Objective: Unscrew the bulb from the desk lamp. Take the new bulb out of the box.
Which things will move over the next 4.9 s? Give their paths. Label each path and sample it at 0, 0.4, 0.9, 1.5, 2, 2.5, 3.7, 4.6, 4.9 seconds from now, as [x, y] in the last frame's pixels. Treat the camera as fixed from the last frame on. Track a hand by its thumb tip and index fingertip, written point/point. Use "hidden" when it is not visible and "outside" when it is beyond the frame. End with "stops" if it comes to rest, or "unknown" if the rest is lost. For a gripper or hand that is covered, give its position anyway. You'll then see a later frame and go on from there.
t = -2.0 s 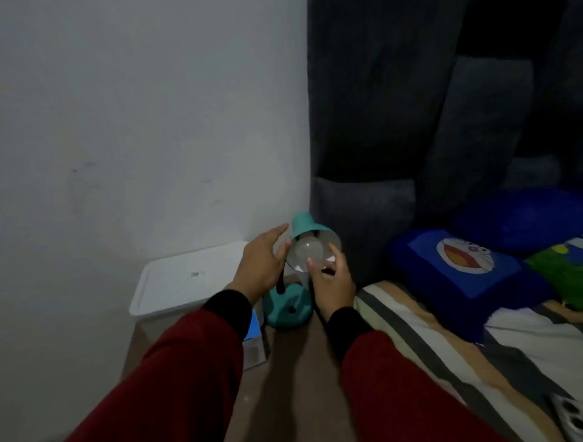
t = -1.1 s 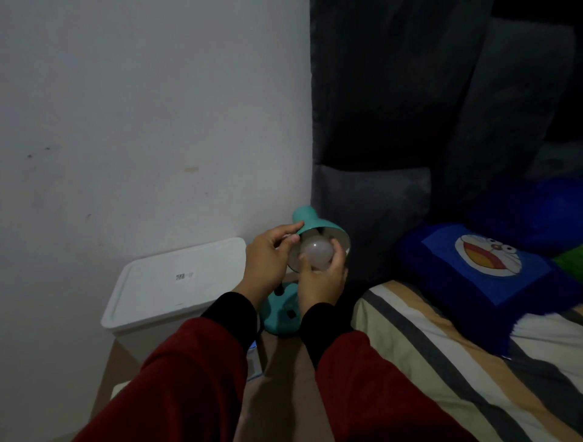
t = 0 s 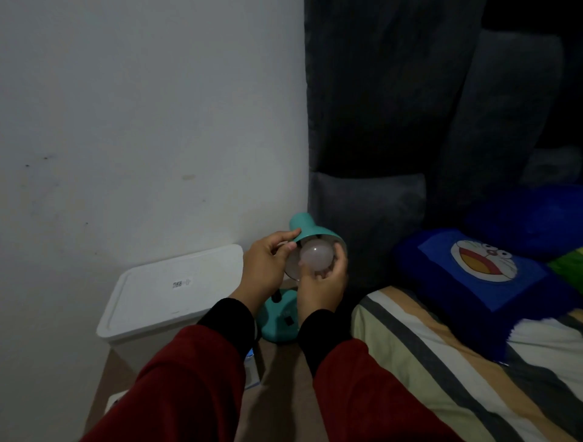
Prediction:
white LED bulb: [317, 254] [314, 252] [316, 255] [316, 255] [317, 256] [321, 262] [288, 370] [270, 389] [270, 389]
small blue and white bulb box: [251, 368] [251, 368] [251, 368] [251, 368] [251, 368] [251, 368] [226, 369] [223, 365] [220, 365]
left hand: [291, 240]/[297, 226] [292, 240]/[297, 226] [292, 240]/[297, 226] [293, 240]/[300, 226] [293, 241]/[300, 226] [292, 240]/[299, 226] [232, 365]/[225, 341] [223, 362]/[209, 339] [221, 361]/[210, 338]
right hand: [299, 257]/[334, 244] [297, 254]/[330, 245] [300, 262]/[330, 242] [301, 265]/[325, 237] [305, 267]/[328, 240] [302, 265]/[330, 243] [295, 393]/[282, 355] [253, 375]/[254, 332] [246, 368]/[246, 329]

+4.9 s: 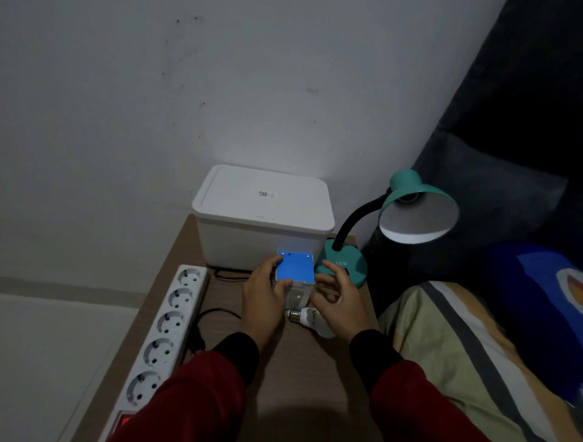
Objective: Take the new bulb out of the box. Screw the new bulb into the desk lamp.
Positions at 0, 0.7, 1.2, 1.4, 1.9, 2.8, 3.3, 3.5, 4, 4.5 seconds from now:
white LED bulb: hidden hidden [295, 269] [295, 269] [293, 265] [342, 241] [339, 248] [339, 248] [429, 243] [418, 218]
small blue and white bulb box: [295, 278] [297, 278] [297, 274] [296, 273] [295, 273] [298, 282] [297, 282] [297, 282] [315, 286] [315, 286]
left hand: [287, 277]/[282, 254] [287, 279]/[284, 248] [293, 276]/[284, 227] [293, 277]/[283, 226] [293, 277]/[285, 226] [290, 275]/[292, 241] [287, 290]/[302, 266] [290, 294]/[301, 270] [368, 205]/[370, 187] [406, 192]/[415, 181]
right hand: [309, 293]/[317, 260] [313, 285]/[314, 261] [313, 265]/[321, 242] [298, 274]/[304, 253] [292, 276]/[298, 251] [355, 235]/[362, 210] [338, 256]/[350, 230] [334, 261]/[350, 233] [425, 238]/[439, 251] [397, 212]/[423, 213]

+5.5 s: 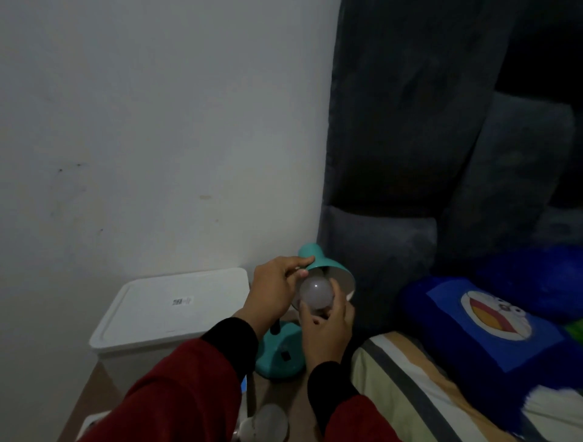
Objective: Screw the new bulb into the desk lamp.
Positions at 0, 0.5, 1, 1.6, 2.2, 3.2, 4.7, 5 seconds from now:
right hand: [299, 302]/[330, 276] [299, 298]/[335, 276] [301, 296]/[334, 279] [305, 297]/[337, 276] [300, 297]/[335, 275] [313, 286]/[331, 278] [304, 287]/[327, 275] [302, 287]/[329, 271]

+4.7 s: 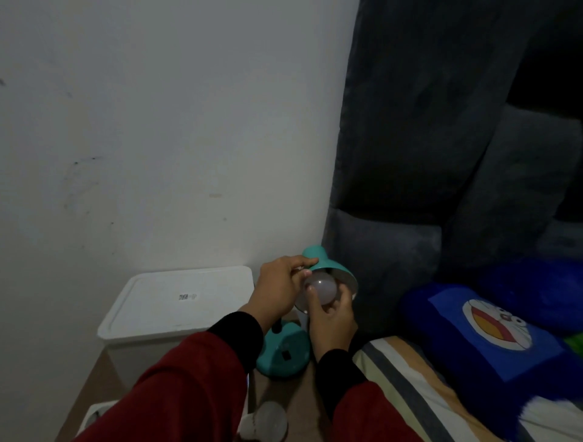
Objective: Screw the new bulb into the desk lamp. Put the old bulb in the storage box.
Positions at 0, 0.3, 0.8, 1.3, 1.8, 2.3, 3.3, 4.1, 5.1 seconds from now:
white storage box lid: [182, 300] [182, 300] [182, 300] [182, 300] [182, 300] [181, 295] [171, 438] outside outside
left hand: [305, 269]/[314, 256] [305, 269]/[314, 256] [303, 278]/[299, 247] [197, 337]/[191, 317] [140, 346]/[119, 306] [140, 327]/[119, 301] outside outside outside
right hand: [309, 288]/[332, 277] [308, 288]/[334, 273] [312, 311]/[335, 298] [286, 356]/[303, 339] [208, 341]/[222, 294] [217, 325]/[228, 300] outside outside outside/[265, 391]

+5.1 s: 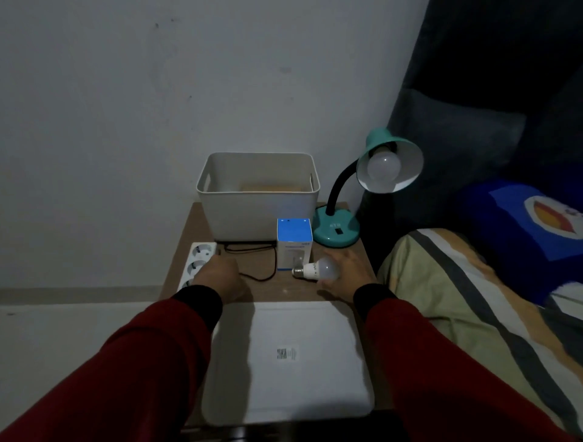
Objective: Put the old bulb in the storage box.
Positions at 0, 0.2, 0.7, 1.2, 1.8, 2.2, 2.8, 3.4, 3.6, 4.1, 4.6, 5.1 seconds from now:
white LED bulb: [319, 271] [316, 271] [328, 229] [282, 155] [272, 186] [274, 181] [274, 181] [274, 181] [274, 181] [274, 181] hidden hidden
white storage box lid: [287, 359] [287, 359] [287, 359] [287, 359] [287, 359] [287, 359] [287, 359] [287, 358] [288, 357] [276, 255] [258, 166] [259, 172]
left hand: [240, 277]/[227, 271] [240, 270]/[226, 264] [230, 232]/[221, 221] [234, 178]/[226, 171] [233, 188]/[229, 184] [233, 176]/[227, 168] [243, 250]/[225, 242] [263, 371]/[230, 332] [264, 371]/[231, 331] [247, 276]/[217, 246] [229, 170]/[211, 161] [232, 165]/[217, 172]
right hand: [319, 285]/[325, 249] [314, 284]/[321, 251] [324, 242]/[332, 216] [277, 164]/[288, 148] [270, 192]/[276, 173] [282, 183]/[292, 170] [323, 247]/[338, 224] [322, 372]/[343, 332] [324, 368]/[344, 332] [320, 268]/[343, 237] [292, 172]/[312, 153] [288, 174]/[307, 168]

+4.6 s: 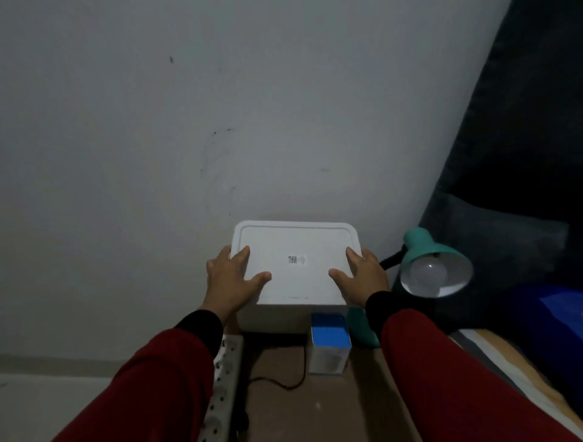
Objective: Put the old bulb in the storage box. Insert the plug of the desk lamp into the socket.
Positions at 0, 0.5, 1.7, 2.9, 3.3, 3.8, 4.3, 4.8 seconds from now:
black lamp plug with cord: [241, 422] [241, 422] [241, 422] [239, 396] [216, 393] [216, 396] stops
left hand: [271, 271]/[249, 252] [269, 258]/[251, 258] [209, 354]/[190, 343] [198, 434]/[199, 400] [196, 435]/[201, 402] [198, 433]/[202, 400] [195, 433]/[196, 426] [248, 401]/[243, 386]
right hand: [330, 269]/[349, 247] [322, 265]/[339, 257] [281, 368]/[282, 352] [233, 394]/[235, 357] [220, 388]/[218, 380] [215, 401]/[213, 393] [240, 412]/[239, 372] [354, 428]/[358, 386]

